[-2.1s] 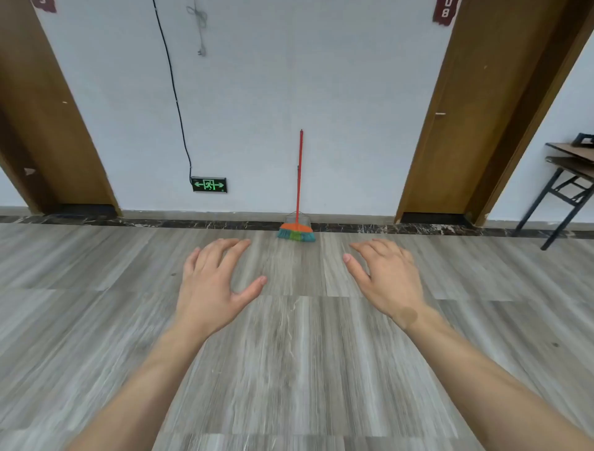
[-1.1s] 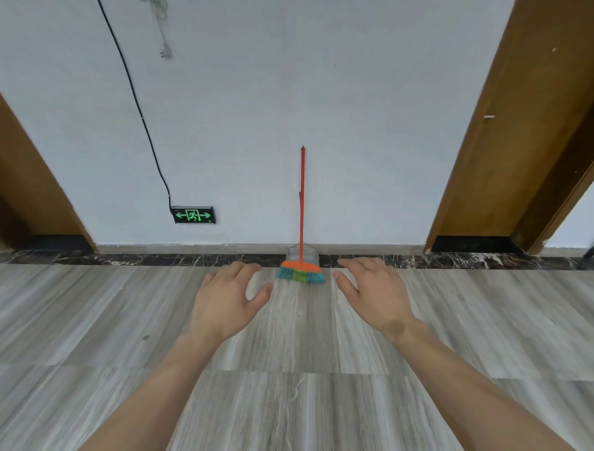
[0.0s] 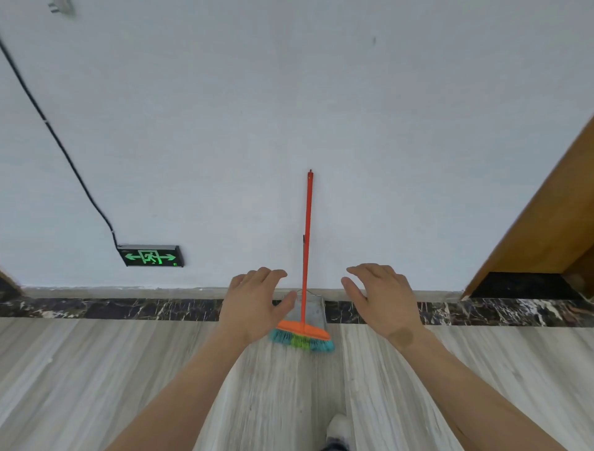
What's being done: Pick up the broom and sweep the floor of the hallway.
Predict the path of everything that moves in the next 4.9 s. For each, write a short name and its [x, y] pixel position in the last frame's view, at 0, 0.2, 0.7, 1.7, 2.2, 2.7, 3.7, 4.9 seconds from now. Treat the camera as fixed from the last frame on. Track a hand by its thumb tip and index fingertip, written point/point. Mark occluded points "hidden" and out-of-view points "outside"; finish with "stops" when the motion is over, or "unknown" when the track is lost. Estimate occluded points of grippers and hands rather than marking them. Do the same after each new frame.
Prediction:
orange broom with red handle: [305, 277] [305, 277] [305, 277] [307, 274] [328, 278] [409, 300] outside hidden
left hand: [293, 286]/[284, 272] [304, 240]/[295, 233] [309, 190]/[302, 190] [318, 186]/[316, 189] [354, 189]/[346, 189] [456, 198]/[444, 198] outside outside
right hand: [347, 275]/[348, 268] [345, 232]/[345, 230] [331, 190]/[333, 190] [307, 196]/[308, 199] unknown

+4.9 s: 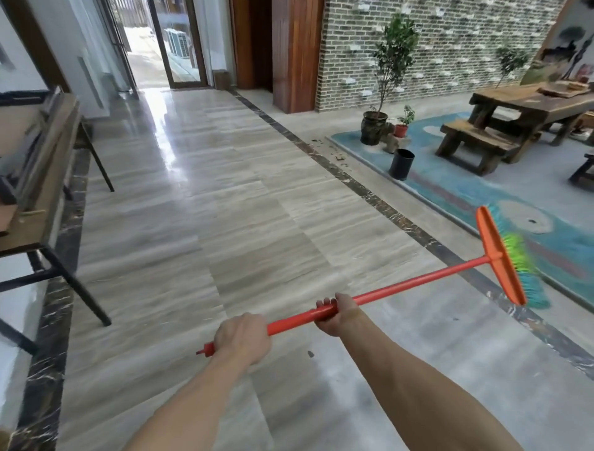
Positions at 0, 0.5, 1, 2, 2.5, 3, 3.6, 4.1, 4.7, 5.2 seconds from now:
orange broom with red handle: [394, 289] [345, 193] [339, 152] [337, 102] [345, 92] [337, 83] [327, 79] [323, 92] [313, 115] [323, 113]
pile of dry leaves: [336, 160] [336, 160] [336, 160] [336, 160] [336, 160] [336, 160] [336, 160] [336, 160] [336, 160] [333, 133]
left hand: [259, 334]/[259, 333] [251, 222]/[248, 227] [286, 161]/[269, 171] [301, 109]/[290, 117] [309, 96]/[298, 103] [312, 89]/[305, 96] [308, 88]/[305, 94] [318, 97]/[318, 97] [319, 114]/[321, 115] [329, 107]/[331, 110]
right hand: [331, 294]/[329, 297] [317, 201]/[306, 202] [322, 164]/[314, 163] [327, 112]/[320, 111] [342, 100]/[339, 100] [335, 89]/[330, 89] [323, 87]/[320, 86] [320, 100]/[320, 100] [315, 120]/[314, 122] [327, 117]/[326, 120]

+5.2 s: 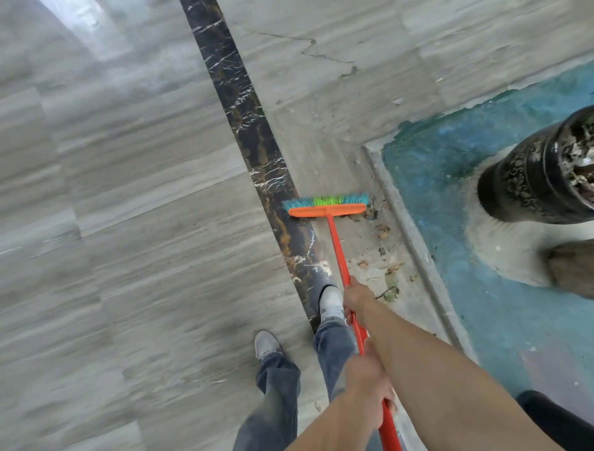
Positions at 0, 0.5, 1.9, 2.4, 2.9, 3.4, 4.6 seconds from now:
orange broom with red handle: [342, 265] [359, 210] [425, 327] [358, 290] [403, 383] [439, 385] outside
pile of dry leaves: [381, 251] [381, 231] [446, 316] [441, 341] [441, 341] [441, 341] outside
left hand: [372, 344]/[374, 353] [374, 261]/[385, 287] [433, 384]/[418, 346] [365, 322]/[354, 302] [421, 420]/[422, 428] [445, 418]/[435, 415] outside
right hand: [354, 293]/[350, 278] [358, 224]/[358, 212] [444, 411]/[432, 402] [380, 366]/[372, 355] outside/[427, 435] outside/[461, 440] outside

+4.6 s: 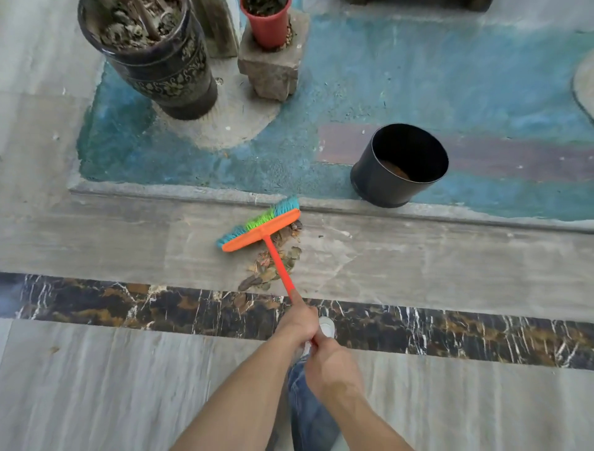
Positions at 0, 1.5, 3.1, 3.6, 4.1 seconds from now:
orange broom with red handle: [281, 268] [289, 387] outside outside outside
pile of dry leaves: [277, 260] [271, 295] [271, 295] [247, 343] [245, 357]
left hand: [310, 311]/[291, 287] outside outside outside outside
right hand: [318, 349]/[307, 336] [276, 422]/[284, 393] outside outside outside

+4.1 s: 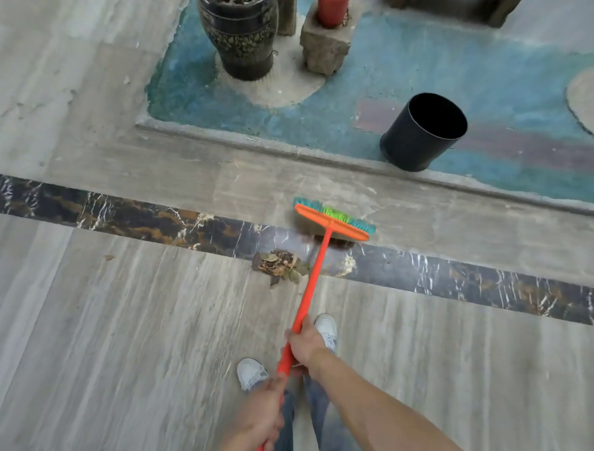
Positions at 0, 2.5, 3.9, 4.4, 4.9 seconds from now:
orange broom with red handle: [310, 288] [212, 325] [115, 335] [100, 330] hidden
left hand: [295, 360]/[295, 390] [202, 412]/[201, 437] [176, 386]/[183, 402] [136, 358]/[144, 364] unknown
right hand: [295, 328]/[298, 322] [208, 360]/[219, 348] [152, 370]/[149, 337] [130, 344]/[132, 342] unknown

